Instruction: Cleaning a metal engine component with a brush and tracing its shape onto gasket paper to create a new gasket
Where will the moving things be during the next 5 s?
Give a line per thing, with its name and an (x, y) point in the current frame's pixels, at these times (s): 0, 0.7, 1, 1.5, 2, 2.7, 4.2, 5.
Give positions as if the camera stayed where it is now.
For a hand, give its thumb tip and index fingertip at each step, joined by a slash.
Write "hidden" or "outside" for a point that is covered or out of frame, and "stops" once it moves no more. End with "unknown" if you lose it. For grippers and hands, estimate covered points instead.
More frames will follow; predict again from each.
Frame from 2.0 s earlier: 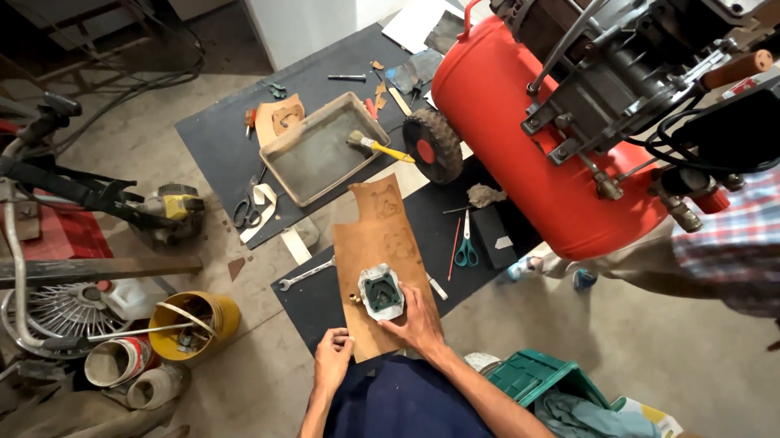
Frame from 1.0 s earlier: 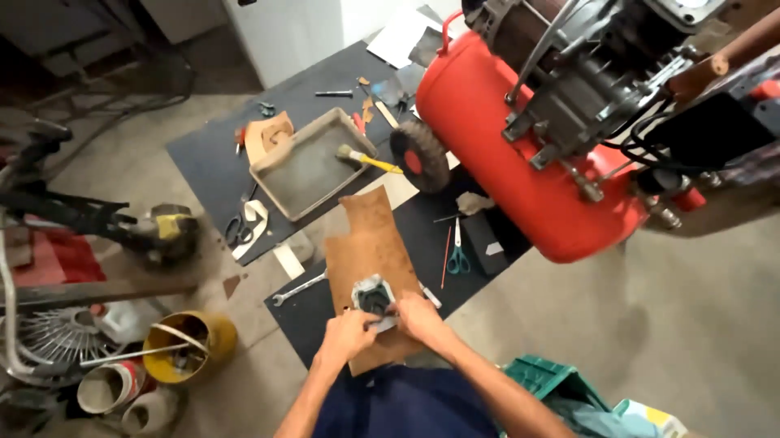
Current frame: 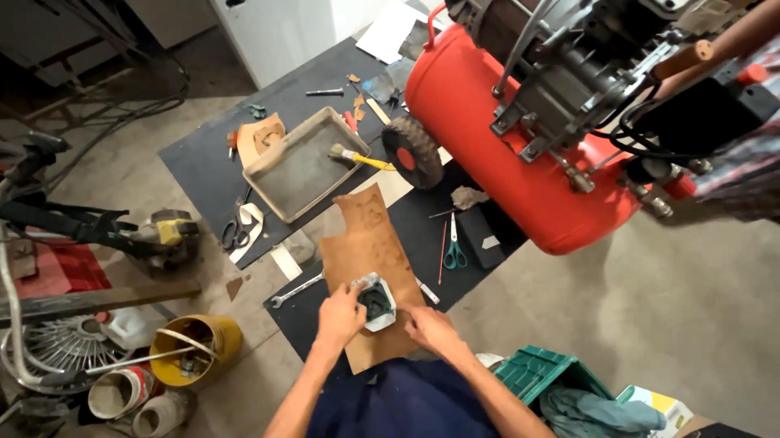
metal engine cylinder head: (375, 302) (373, 311) (374, 305) (372, 303) (372, 301) (383, 308) (366, 316) (371, 313)
white marker pen: (428, 292) (428, 292) (428, 292) (428, 292) (428, 292) (428, 292) (425, 292) (408, 326)
left hand: (359, 307)/(364, 285) (350, 311)/(351, 285) (351, 313)/(355, 284) (349, 320)/(347, 312) (373, 320)/(364, 299) (386, 342)/(381, 276) (340, 334)/(322, 320) (384, 342)/(357, 292)
right hand: (402, 322)/(399, 305) (397, 310)/(397, 293) (400, 310)/(399, 296) (405, 309)/(405, 303) (407, 313)/(408, 308) (405, 311)/(403, 308) (435, 298)/(436, 291) (410, 334)/(410, 323)

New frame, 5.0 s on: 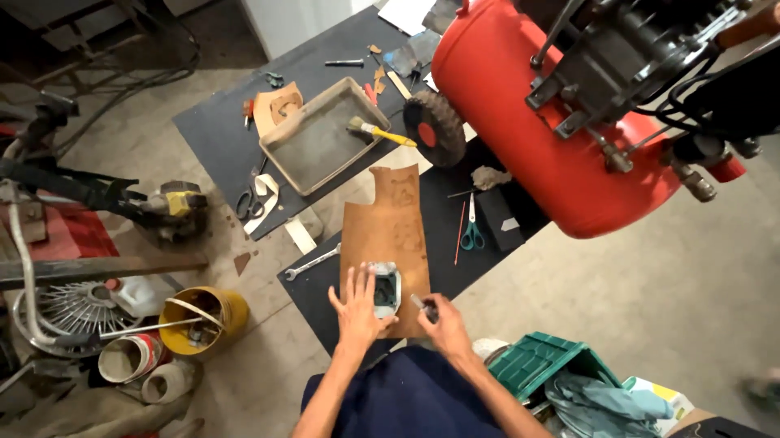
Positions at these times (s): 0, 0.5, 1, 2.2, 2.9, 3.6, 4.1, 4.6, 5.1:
white marker pen: (420, 304) (411, 312) (409, 315) (407, 318) (408, 318) (410, 318) (408, 323) stops
left hand: (395, 319)/(371, 268) (393, 319)/(378, 264) (393, 320)/(377, 264) (392, 323)/(379, 268) (391, 323)/(380, 269) (384, 330)/(372, 272) (392, 331)/(365, 276) stops
right hand: (423, 312)/(423, 301) (404, 313)/(404, 303) (401, 315)/(401, 307) (399, 312)/(399, 312) (399, 312)/(398, 310) (400, 319)/(407, 309) (395, 320)/(398, 315) stops

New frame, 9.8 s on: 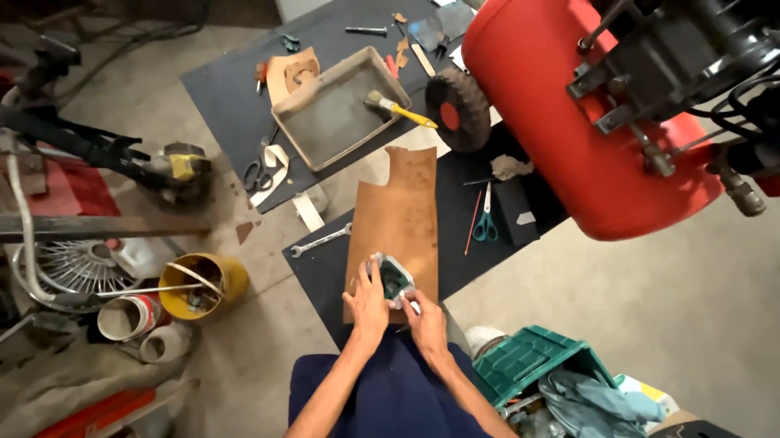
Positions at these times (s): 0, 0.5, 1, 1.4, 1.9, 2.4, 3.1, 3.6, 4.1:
white marker pen: (413, 305) (414, 303) (407, 307) (407, 305) (413, 303) (410, 301) (422, 283) (423, 310) (417, 290)
left hand: (387, 304)/(372, 257) (392, 306)/(372, 259) (391, 305)/(373, 259) (387, 303)/(373, 258) (389, 304)/(373, 259) (390, 304)/(372, 258) (366, 291)/(364, 287) (371, 282)/(365, 273) (373, 286)/(361, 278)
right hand: (400, 302)/(401, 298) (403, 299)/(403, 296) (400, 302)/(400, 298) (400, 303)/(401, 298) (400, 301)/(402, 297) (399, 301)/(400, 297) (404, 281)/(409, 277) (408, 305)/(409, 303) (397, 288)/(406, 285)

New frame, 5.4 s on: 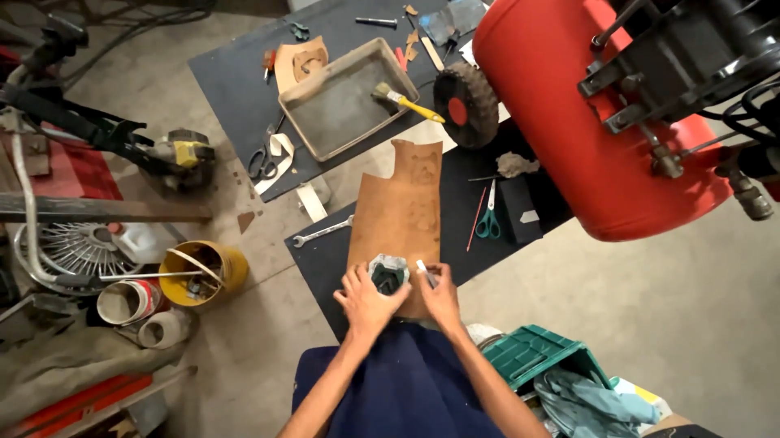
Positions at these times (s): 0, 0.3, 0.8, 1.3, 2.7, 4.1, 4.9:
white marker pen: (425, 273) (426, 282) (421, 291) (420, 294) (421, 295) (464, 287) (437, 292)
left hand: (403, 287)/(366, 266) (392, 312)/(394, 257) (406, 305)/(401, 260) (404, 304)/(401, 260) (405, 305)/(401, 262) (351, 266)/(351, 236) (367, 302)/(368, 296)
right hand: (417, 270)/(427, 266) (417, 279)/(421, 272) (412, 285)/(414, 282) (412, 288)/(414, 286) (411, 287)/(411, 286) (466, 276)/(459, 278) (430, 295)/(438, 287)

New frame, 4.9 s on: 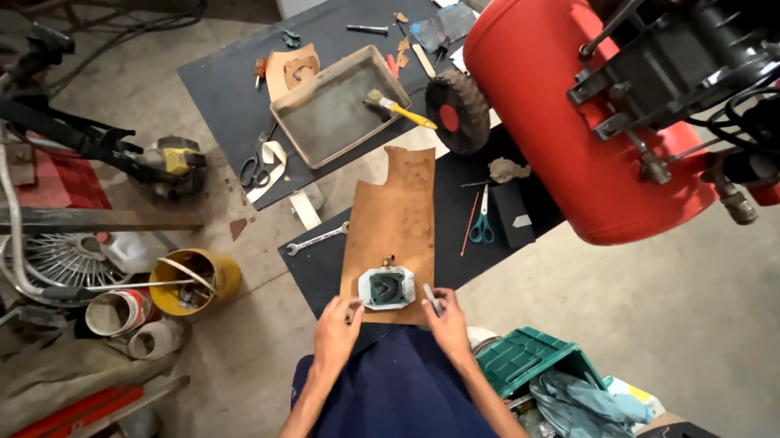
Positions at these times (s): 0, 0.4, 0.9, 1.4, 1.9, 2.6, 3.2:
white marker pen: (431, 298) (405, 295) (397, 293) (396, 292) (395, 292) (409, 283) (438, 289)
left hand: (362, 309)/(363, 303) (381, 292)/(382, 268) (380, 308)/(380, 271) (382, 309)/(380, 273) (384, 309)/(381, 268) (383, 310)/(372, 262) (375, 275)/(373, 276)
right hand: (424, 301)/(433, 293) (400, 298)/(401, 288) (390, 292)/(390, 285) (387, 291)/(387, 286) (387, 291)/(387, 287) (403, 283)/(406, 277) (433, 289)/(438, 285)

